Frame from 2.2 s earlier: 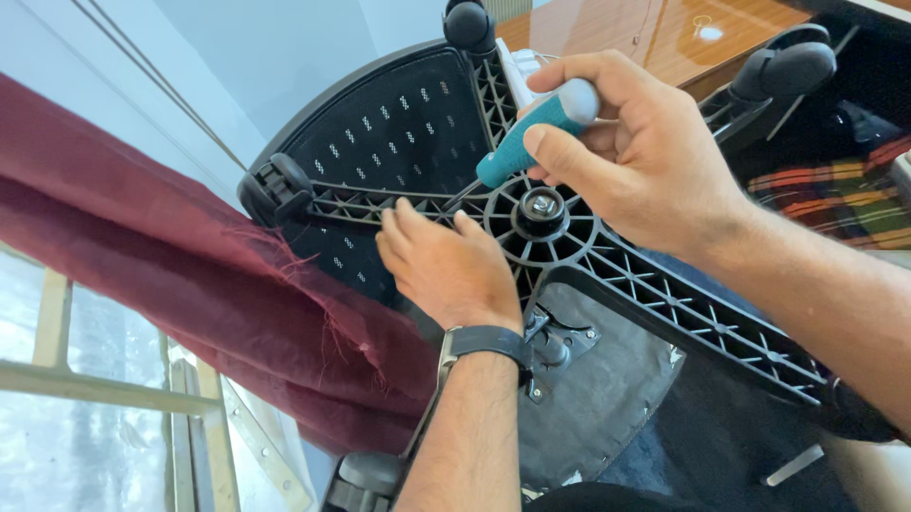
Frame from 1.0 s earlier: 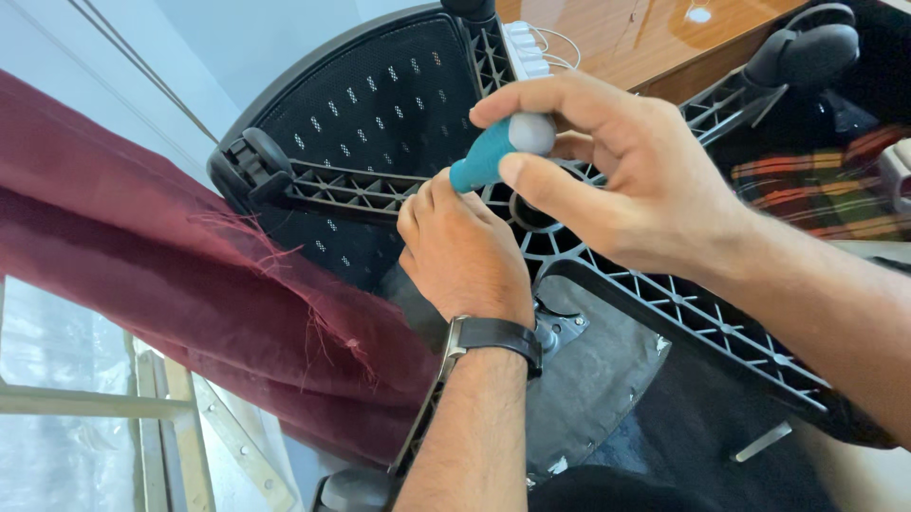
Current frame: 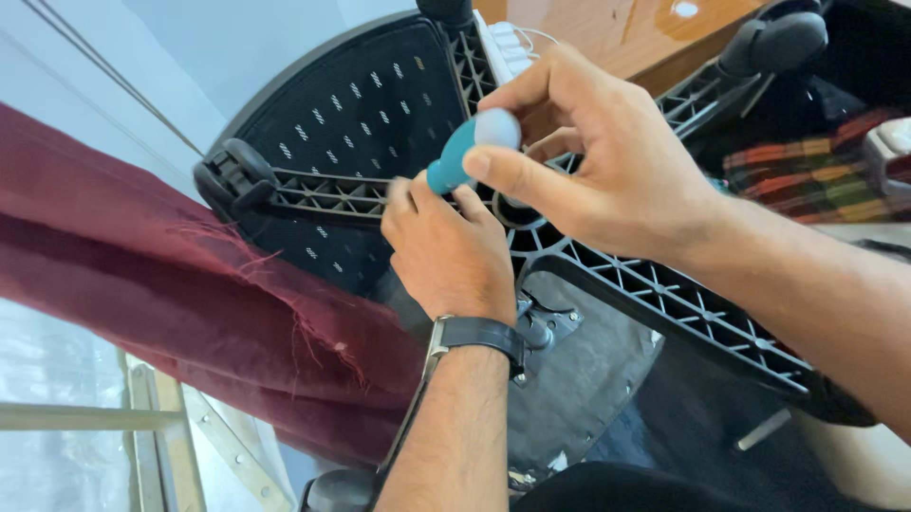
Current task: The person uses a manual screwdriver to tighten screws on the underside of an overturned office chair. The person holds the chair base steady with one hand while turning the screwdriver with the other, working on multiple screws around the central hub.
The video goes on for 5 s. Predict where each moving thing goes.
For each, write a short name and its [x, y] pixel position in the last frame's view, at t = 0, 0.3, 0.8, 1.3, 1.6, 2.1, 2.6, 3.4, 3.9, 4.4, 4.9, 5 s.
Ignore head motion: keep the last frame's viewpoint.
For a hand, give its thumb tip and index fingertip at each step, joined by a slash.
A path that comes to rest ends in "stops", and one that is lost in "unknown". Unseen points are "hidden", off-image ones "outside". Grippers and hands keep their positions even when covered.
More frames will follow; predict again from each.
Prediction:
teal and grey screwdriver: [464, 154] [465, 159] [467, 160] [468, 165] [469, 167] [462, 168] [472, 165] [476, 170] [495, 162] [496, 162] [589, 38] [575, 50]
left hand: [459, 189]/[428, 178] [452, 192]/[428, 180] [456, 197]/[436, 183] [449, 192]/[431, 181] [447, 196]/[429, 179] [450, 195]/[431, 178] [459, 195]/[438, 179] [457, 196]/[441, 178] [460, 199]/[444, 181] [471, 195]/[444, 154] [497, 162]/[444, 155] [512, 147]/[463, 125]
right hand: [481, 159]/[494, 103] [510, 168]/[489, 122] [494, 172]/[480, 128] [496, 178]/[492, 128] [493, 197]/[482, 122] [488, 202]/[475, 134] [477, 185]/[502, 126] [483, 196]/[509, 143] [495, 165]/[526, 134] [482, 227]/[478, 128] [577, 36]/[601, 23] [557, 63]/[583, 30]

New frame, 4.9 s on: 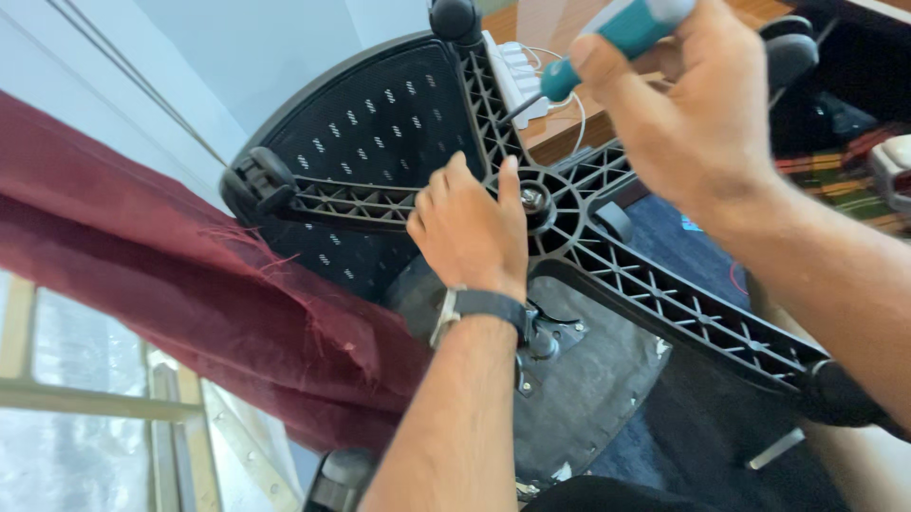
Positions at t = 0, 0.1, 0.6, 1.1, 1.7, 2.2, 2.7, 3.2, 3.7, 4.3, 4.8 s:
teal and grey screwdriver: [595, 54] [582, 65] [538, 107] [518, 118] [532, 110] [541, 94] [517, 128] [557, 75] [537, 99] [543, 117] [532, 105]
left hand: [510, 168]/[460, 161] [524, 155]/[479, 134] [508, 135]/[498, 124] [497, 143]/[501, 129] [510, 150]/[506, 133] [510, 140]/[500, 133] [503, 153]/[506, 142] [530, 143]/[453, 102] [528, 153]/[511, 115] [533, 151]/[528, 149] [518, 144]/[521, 157]
right hand: [584, 53]/[606, 41] [565, 76]/[589, 48] [531, 133]/[541, 55] [505, 139]/[534, 80] [516, 131]/[561, 78] [557, 104]/[555, 46] [500, 151]/[514, 88] [556, 82]/[577, 37] [525, 118]/[546, 34] [533, 120]/[576, 70] [540, 117]/[526, 58]

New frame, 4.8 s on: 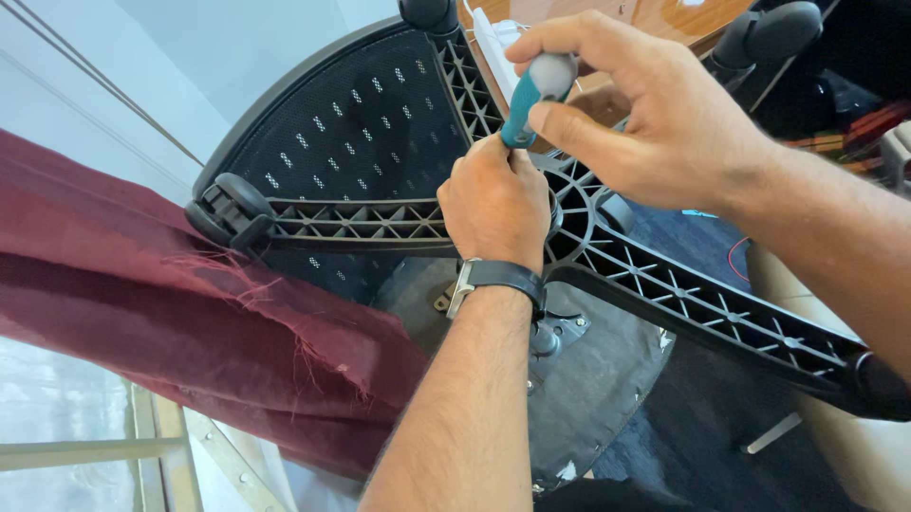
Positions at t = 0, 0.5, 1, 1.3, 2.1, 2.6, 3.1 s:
teal and grey screwdriver: [531, 104] [537, 103] [551, 79] [537, 102] [536, 105] [532, 108] [529, 109]
left hand: [515, 145]/[518, 158] [522, 153]/[510, 160] [522, 135]/[511, 126] [516, 152]/[509, 149] [513, 147]/[510, 154] stops
right hand: [545, 117]/[529, 54] [532, 103]/[541, 31] [563, 68]/[578, 21] [541, 102]/[544, 30] [544, 98]/[527, 36] [543, 109]/[539, 50] [548, 110]/[529, 44]

